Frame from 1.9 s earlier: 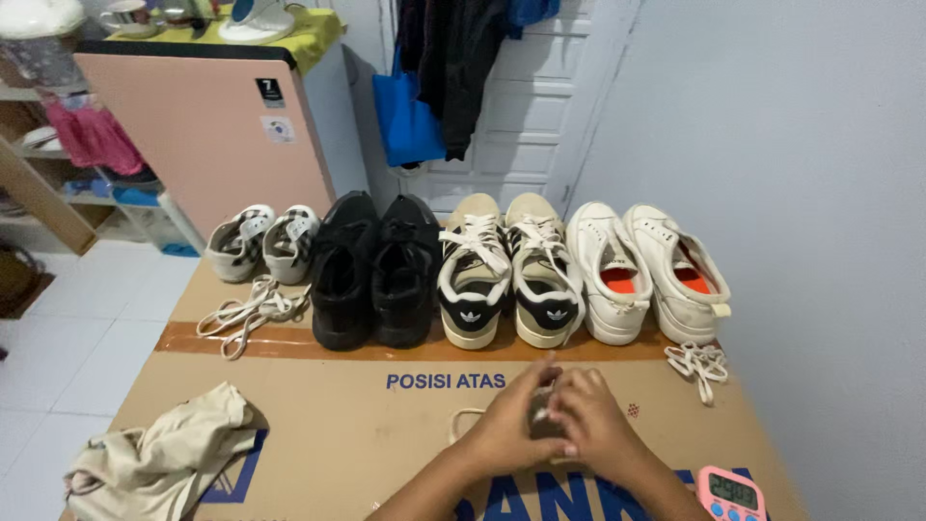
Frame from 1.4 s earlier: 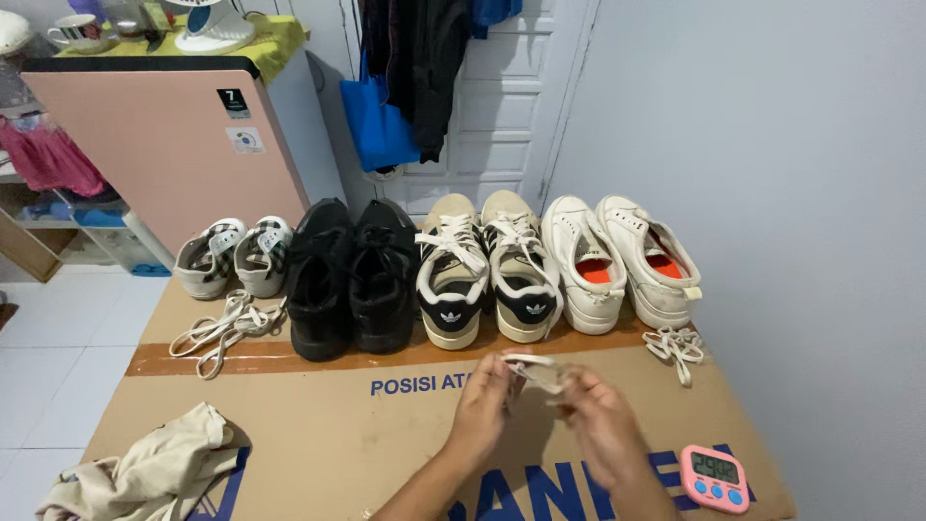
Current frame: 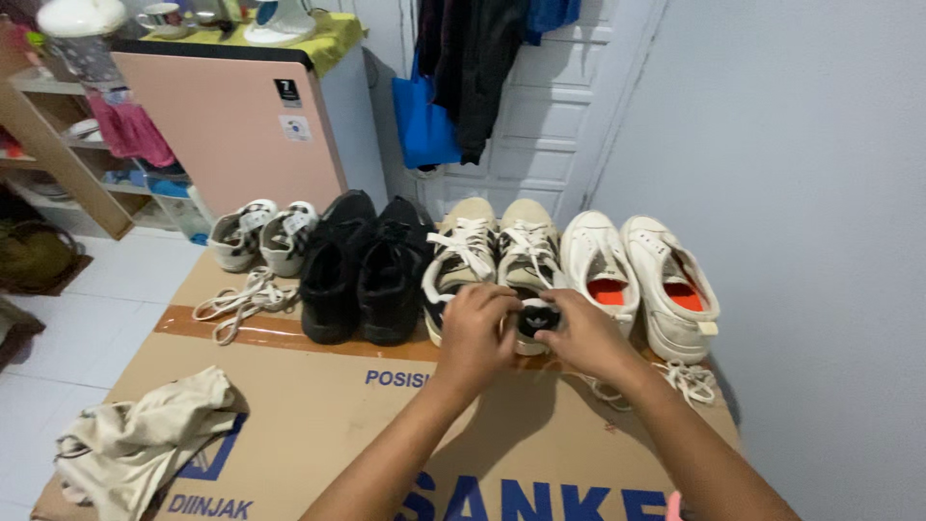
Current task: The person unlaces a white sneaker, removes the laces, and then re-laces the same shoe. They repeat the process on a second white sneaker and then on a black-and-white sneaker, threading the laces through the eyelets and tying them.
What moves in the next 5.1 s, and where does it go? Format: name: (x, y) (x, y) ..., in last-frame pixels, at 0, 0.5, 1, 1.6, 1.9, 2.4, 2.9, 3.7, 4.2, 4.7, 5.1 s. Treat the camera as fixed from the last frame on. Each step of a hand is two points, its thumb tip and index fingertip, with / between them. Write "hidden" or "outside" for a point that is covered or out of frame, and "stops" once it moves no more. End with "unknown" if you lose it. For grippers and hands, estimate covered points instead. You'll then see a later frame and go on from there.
beige sneaker with black stripes and heel: (530, 275) (527, 279) (527, 347) (515, 415) (509, 422) (511, 429) (513, 428) (516, 424) (515, 423) stops
white lace of the beige sneaker: (531, 243) (531, 243) (529, 296) (515, 368) (509, 376) (513, 381) (515, 370) (522, 366) (526, 365) (532, 368) (516, 365)
left hand: (510, 324)/(518, 308) (437, 352)/(439, 332) (469, 357)/(476, 332) (487, 453)/(477, 396) (487, 456)/(470, 396) (499, 396)/(502, 376) (507, 372)/(508, 372) (512, 371)/(503, 366) (507, 369)/(501, 364) (505, 363)/(503, 349) (429, 312)/(425, 299)
right hand: (538, 337)/(544, 293) (524, 330)/(536, 300) (503, 439)/(540, 383) (499, 515)/(526, 455) (522, 448)/(547, 432) (514, 403)/(518, 388) (518, 383)/(521, 377) (520, 378)/(524, 372) (523, 380)/(529, 376) (543, 384)/(555, 364) (592, 365)/(604, 342)

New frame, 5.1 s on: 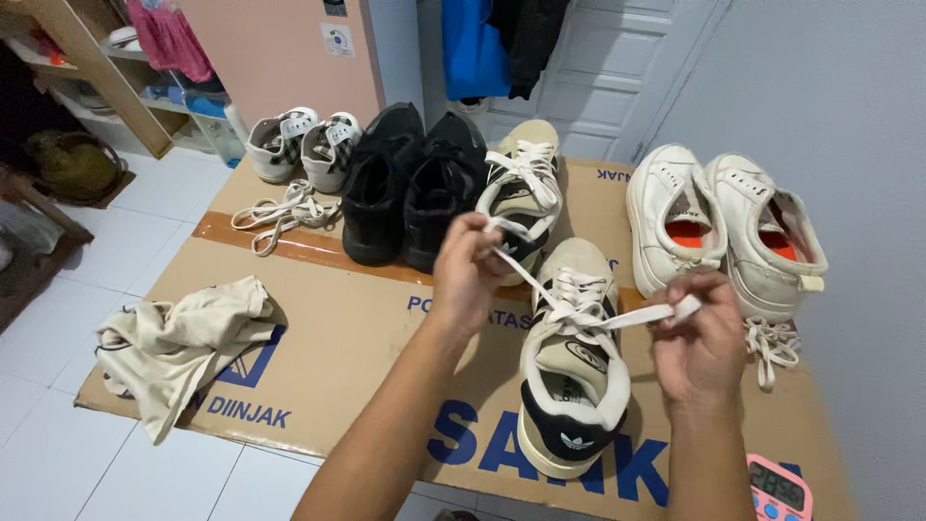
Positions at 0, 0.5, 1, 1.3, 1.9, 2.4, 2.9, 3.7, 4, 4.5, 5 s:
beige sneaker with black stripes and heel: (574, 357) (574, 357) (579, 357) (584, 346) (597, 284) (593, 281) stops
white lace of the beige sneaker: (577, 305) (590, 308) (591, 315) (595, 298) (608, 233) (606, 241) (593, 237) (594, 234) (597, 235) (605, 238) (596, 233)
left hand: (490, 235)/(486, 221) (564, 313)/(564, 273) (569, 327)/(577, 305) (572, 302)/(572, 288) (585, 244)/(580, 228) (566, 222)/(548, 230) (477, 182)/(466, 170) (578, 264)/(576, 238) (578, 260)/(576, 247) (573, 251)/(571, 245) (573, 253)/(570, 246)
right hand: (679, 309)/(698, 284) (666, 298)/(676, 265) (597, 337)/(615, 327) (615, 317)/(628, 314) (640, 226)/(648, 230) (751, 235)/(750, 221) (670, 252)/(676, 226) (610, 274)/(596, 256) (591, 271)/(605, 263) (638, 234)/(639, 255) (587, 264)/(593, 248)

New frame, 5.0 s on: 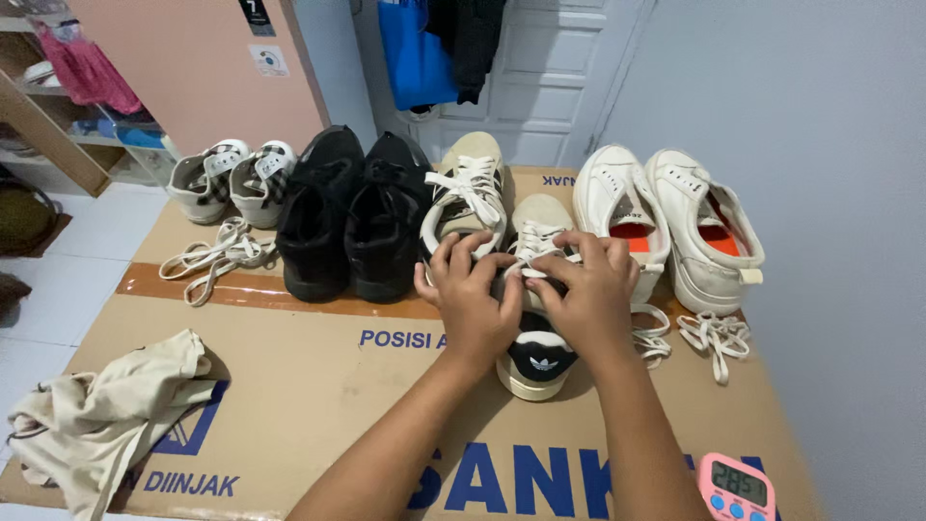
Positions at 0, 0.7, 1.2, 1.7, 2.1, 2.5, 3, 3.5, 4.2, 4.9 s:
left hand: (515, 276)/(512, 268) (515, 275)/(512, 269) (524, 280)/(521, 273) (509, 278)/(507, 277) (505, 265)/(499, 258) (514, 288)/(505, 282) (502, 274)/(493, 272) (518, 283)/(530, 264) (512, 292)/(520, 279) (540, 299)/(537, 287)
right hand: (530, 285)/(534, 269) (576, 260)/(582, 262) (599, 259)/(605, 262) (596, 253)/(595, 259) (590, 265)/(590, 255) (532, 293)/(538, 281) (580, 268)/(575, 275) (623, 260)/(656, 236) (563, 291)/(586, 277) (561, 301)/(576, 288)

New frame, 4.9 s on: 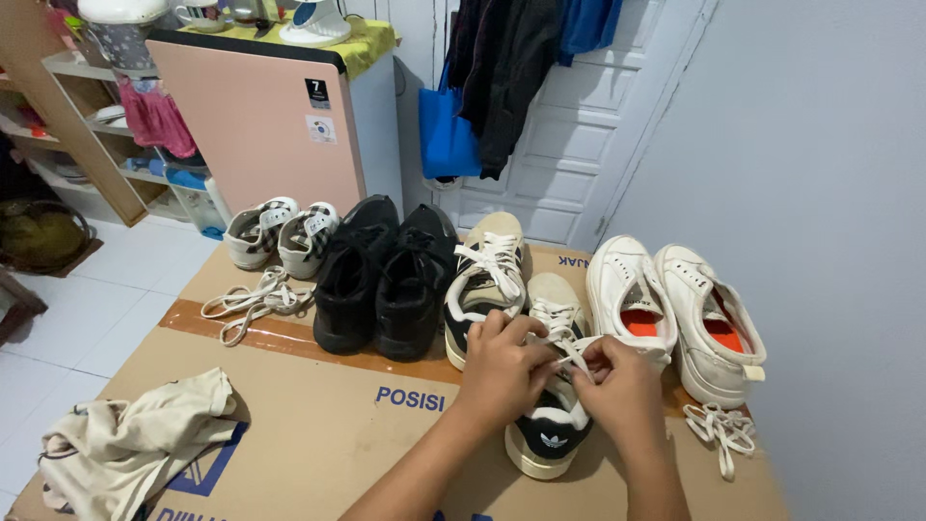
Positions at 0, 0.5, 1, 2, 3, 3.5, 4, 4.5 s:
white lace of the beige sneaker: (560, 336) (545, 324) (558, 334) (554, 331) (546, 323) (542, 322) (544, 320) (551, 321)
left hand: (554, 368)/(551, 356) (493, 312)/(488, 306) (553, 374)/(549, 364) (526, 347)/(528, 312) (453, 296)/(431, 274) (523, 347)/(510, 340) (524, 341)/(516, 327) (519, 341)/(517, 331)
right hand: (572, 371)/(586, 359) (575, 360)/(585, 359) (572, 364)/(581, 364) (571, 365)/(579, 361) (565, 355)/(571, 348) (542, 371)/(537, 341) (537, 343)/(539, 340) (596, 330)/(596, 328)

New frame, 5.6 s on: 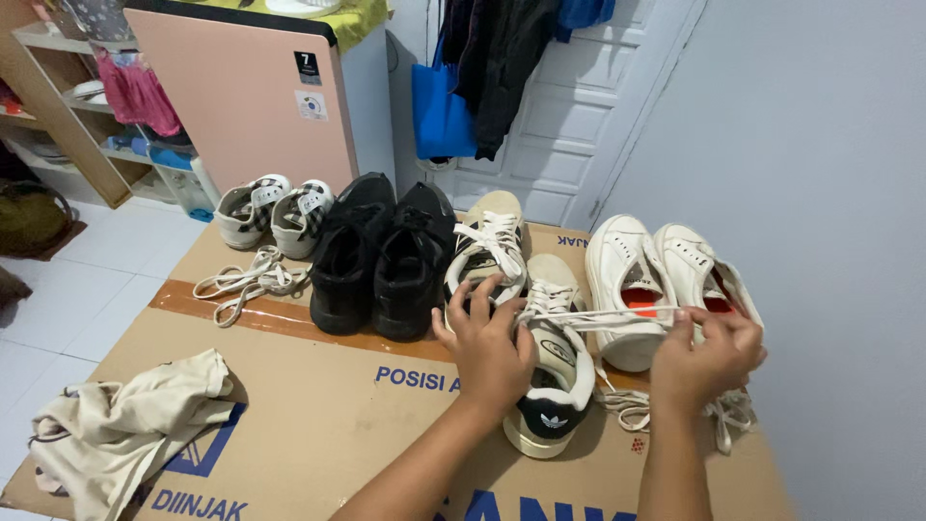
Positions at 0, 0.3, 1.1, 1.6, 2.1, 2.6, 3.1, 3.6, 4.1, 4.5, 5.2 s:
white lace of the beige sneaker: (564, 311) (558, 309) (560, 314) (564, 311) (549, 302) (569, 310) (563, 308) (561, 308) (547, 306) (562, 316) (540, 308)
left hand: (522, 330)/(521, 305) (529, 330)/(524, 317) (527, 328)/(529, 314) (530, 328)/(528, 314) (527, 328)/(528, 317) (526, 333)/(538, 307) (537, 339)/(552, 323) (538, 337)/(542, 325) (491, 289)/(496, 287) (551, 334)/(548, 305) (410, 255)/(410, 256)
right hand: (674, 313)/(681, 318) (604, 323)/(608, 315) (596, 340)/(595, 342) (619, 331)/(620, 314) (541, 337)/(547, 339) (628, 324)/(631, 319) (568, 339)/(583, 332) (589, 328)/(596, 336) (585, 330)/(596, 337) (579, 333)/(589, 339) (587, 333)/(595, 339)

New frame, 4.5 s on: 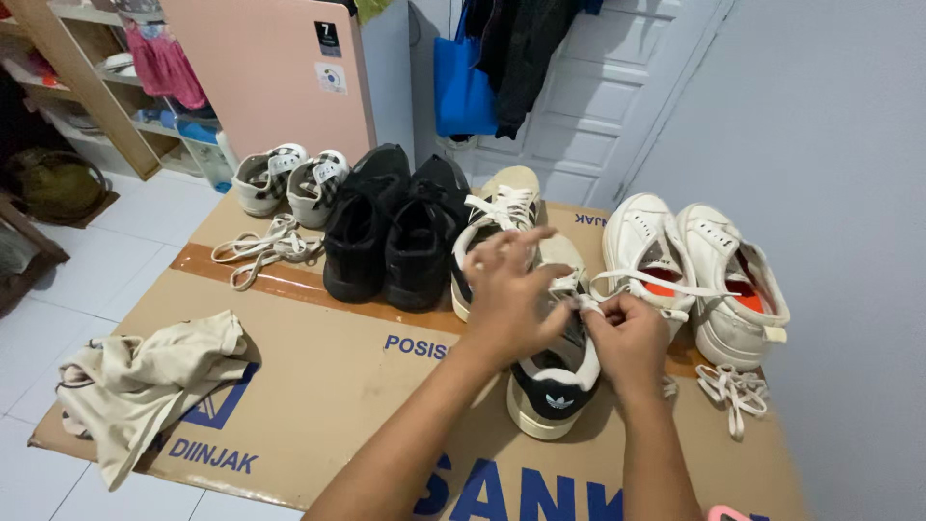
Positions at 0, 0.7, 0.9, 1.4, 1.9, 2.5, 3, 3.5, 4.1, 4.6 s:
white lace of the beige sneaker: (570, 292) (547, 281) (542, 281) (551, 278) (555, 288) (570, 287) (547, 280) (568, 283) (562, 282) (555, 282)
left hand: (556, 307)/(554, 278) (419, 225)/(419, 226) (402, 231)/(393, 224) (539, 303)/(528, 294) (537, 295)/(536, 286) stops
right hand: (586, 310)/(597, 317) (595, 310)/(603, 317) (588, 311)/(599, 315) (554, 319)/(549, 289) (561, 309)/(575, 307) (606, 298)/(604, 278) (544, 299)/(551, 293) (614, 285)/(619, 284) (579, 302)/(580, 288) (564, 296)/(561, 299)

